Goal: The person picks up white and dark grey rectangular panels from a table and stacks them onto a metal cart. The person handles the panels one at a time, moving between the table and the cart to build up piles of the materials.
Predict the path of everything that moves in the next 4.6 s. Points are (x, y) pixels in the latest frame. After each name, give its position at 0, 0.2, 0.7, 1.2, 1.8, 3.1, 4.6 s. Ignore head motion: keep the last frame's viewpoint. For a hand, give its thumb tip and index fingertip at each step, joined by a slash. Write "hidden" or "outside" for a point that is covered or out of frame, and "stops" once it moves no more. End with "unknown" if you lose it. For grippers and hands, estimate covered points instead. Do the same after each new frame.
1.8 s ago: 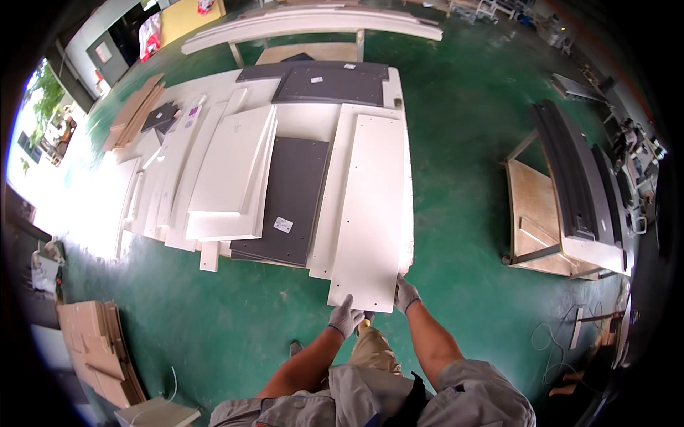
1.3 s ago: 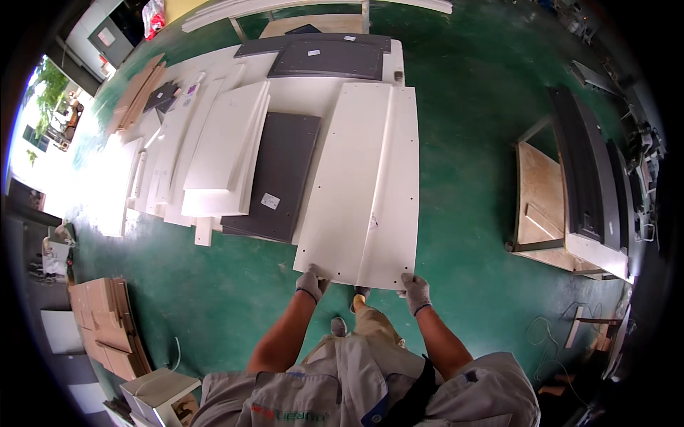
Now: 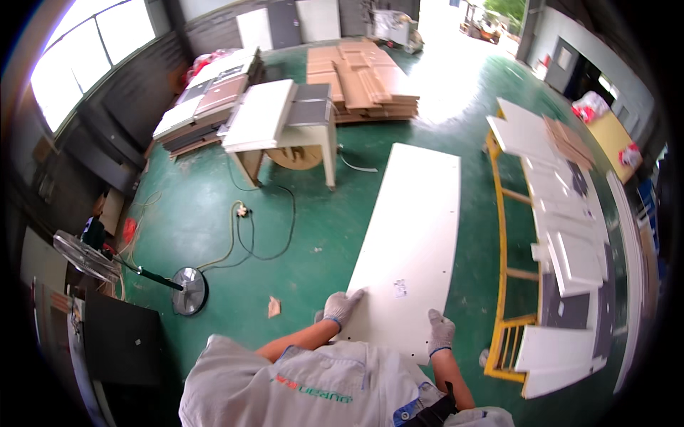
long white panel with label: (406, 246) (298, 190) (245, 101) (243, 82) (238, 81) (261, 85) (547, 353)
left hand: (362, 292)/(349, 307) (294, 259)/(289, 276) (235, 172)/(236, 179) (232, 159)/(235, 164) (235, 145)/(235, 151) (246, 143)/(252, 149) (504, 326)/(497, 323)
right hand: (431, 311)/(429, 317) (364, 259)/(365, 265) (287, 162)/(292, 172) (272, 139)/(282, 140) (269, 140)/(285, 138) (272, 155)/(283, 162) (456, 371)/(453, 373)

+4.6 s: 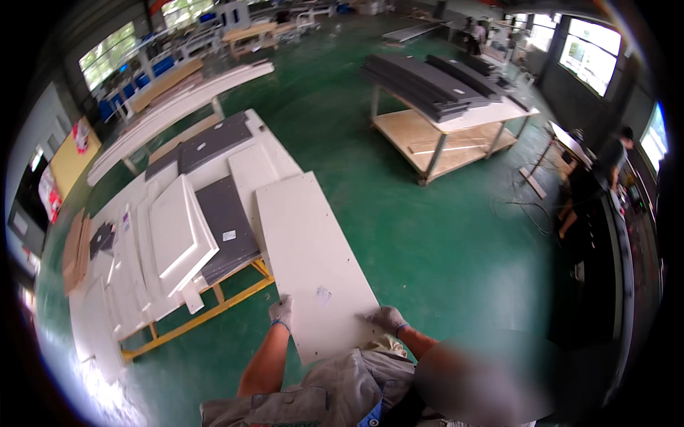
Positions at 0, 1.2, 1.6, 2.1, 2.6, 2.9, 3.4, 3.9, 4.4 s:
long white panel with label: (310, 262) (198, 194) stops
medium white panel with label: (171, 224) (175, 222) (169, 226) (154, 243) (153, 245) (151, 246) (153, 245) (153, 245) (154, 239)
wide white panel: (192, 267) (192, 261) (184, 266) (170, 284) (166, 288) stops
left hand: (290, 295)/(290, 301) (193, 292)/(203, 298) (180, 281)/(184, 286) (167, 303)/(171, 307) (196, 355)/(206, 355) (164, 361)/(171, 362) (179, 374)/(185, 380) (167, 351)/(168, 353) (160, 289)/(154, 288)
right hand: (368, 316)/(368, 312) (226, 242)/(239, 232) (206, 243)/(218, 237) (192, 260)/(199, 251) (190, 272)/(192, 259) (188, 292)/(189, 279) (205, 318)/(210, 309) (212, 297)/(221, 293) (184, 281)/(191, 257)

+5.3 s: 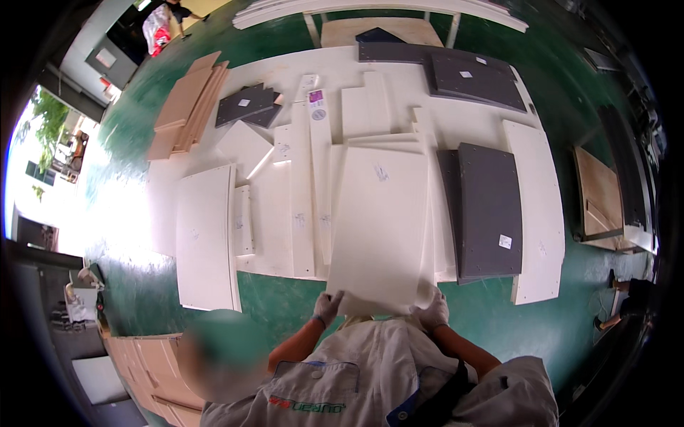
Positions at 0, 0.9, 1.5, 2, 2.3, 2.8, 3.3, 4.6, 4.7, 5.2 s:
medium white panel with label: (382, 227) (376, 213) (350, 295) outside outside outside outside hidden hidden hidden
wide white panel: (427, 219) (391, 290) (399, 181) stops
left hand: (344, 292)/(338, 304) (346, 281)/(332, 274) (347, 358)/(352, 362) outside outside outside outside (288, 413)/(288, 412) (281, 405)/(280, 404) (211, 264)/(207, 258)
right hand: (413, 308)/(436, 286) (416, 294)/(439, 268) (400, 291)/(403, 288) (322, 407)/(329, 398) outside outside outside (282, 361)/(288, 341) (281, 350)/(289, 331) (275, 229)/(282, 230)

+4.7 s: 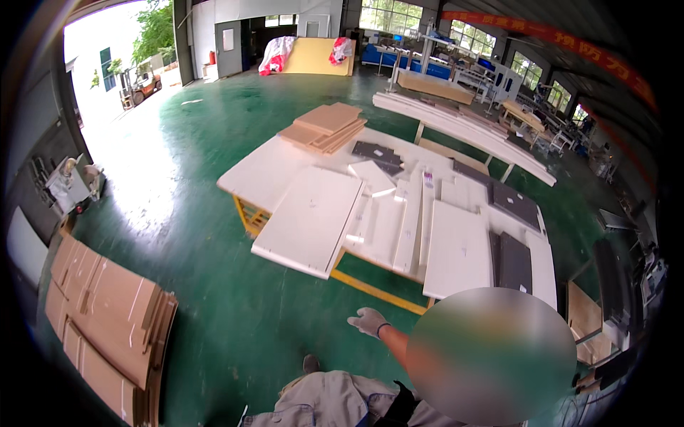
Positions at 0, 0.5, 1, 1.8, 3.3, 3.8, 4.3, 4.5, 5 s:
small white panel: (372, 177) (372, 177) (372, 176) (381, 179) outside hidden hidden hidden hidden
left hand: (264, 410)/(262, 410) (321, 226)/(315, 223) (353, 172)/(348, 165) (364, 171)/(355, 177) outside unknown
right hand: (352, 321)/(361, 311) (375, 236)/(377, 240) (374, 198)/(378, 205) (397, 192)/(393, 199) outside unknown

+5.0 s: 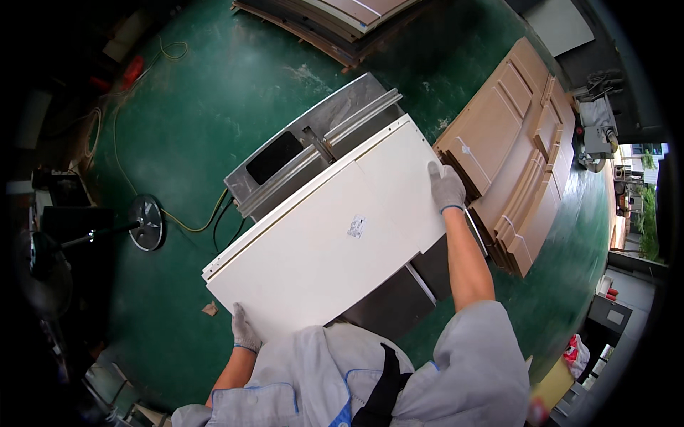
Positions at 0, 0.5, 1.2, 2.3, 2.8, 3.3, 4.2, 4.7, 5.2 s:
medium white panel with label: (310, 256) (313, 249) (330, 252) (320, 250) (304, 252) (273, 271) (267, 269) stops
small white panel: (404, 181) (403, 172) (411, 176) (409, 178) (402, 185) (361, 198) (358, 204) stops
white plastic strap: (421, 283) (421, 283) (421, 283) (421, 283) (421, 283) (421, 283) outside (394, 232) (310, 120)
left hand: (237, 304)/(249, 300) (231, 293)/(222, 288) (320, 203)/(305, 179) (236, 305)/(244, 300) (230, 301)/(245, 296) (202, 309)/(217, 299) (203, 302)/(222, 289) (210, 300)/(226, 291) (210, 314)/(222, 309)
right hand: (431, 165)/(443, 170) (444, 167)/(464, 164) (383, 259)/(401, 256) (443, 198)/(460, 190) (439, 201)/(448, 190) (412, 216)/(430, 204) unknown

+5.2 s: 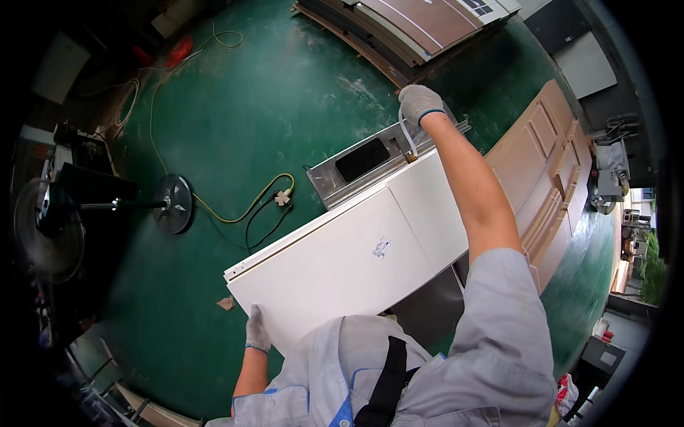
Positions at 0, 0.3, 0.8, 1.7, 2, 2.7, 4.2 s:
medium white panel with label: (331, 262) (330, 263) (327, 262) (333, 235) (332, 237) (344, 235) (374, 226)
small white panel: (430, 213) (430, 213) (430, 213) (445, 216) (445, 219) (444, 227) (489, 197)
white plastic strap: (406, 133) (399, 134) (406, 160) (446, 225) (440, 233) hidden (489, 195)
left hand: (254, 306)/(265, 302) (254, 306)/(264, 300) (253, 299)/(267, 294) (252, 279)/(274, 275) (255, 278)/(275, 282) (263, 251)/(266, 252) (296, 226)/(289, 206)
right hand: (408, 103)/(408, 102) (403, 103)/(403, 104) (413, 146)/(414, 144) (326, 351)/(330, 345) (297, 334)/(308, 328) (312, 315)/(306, 312) (457, 313)/(456, 327)

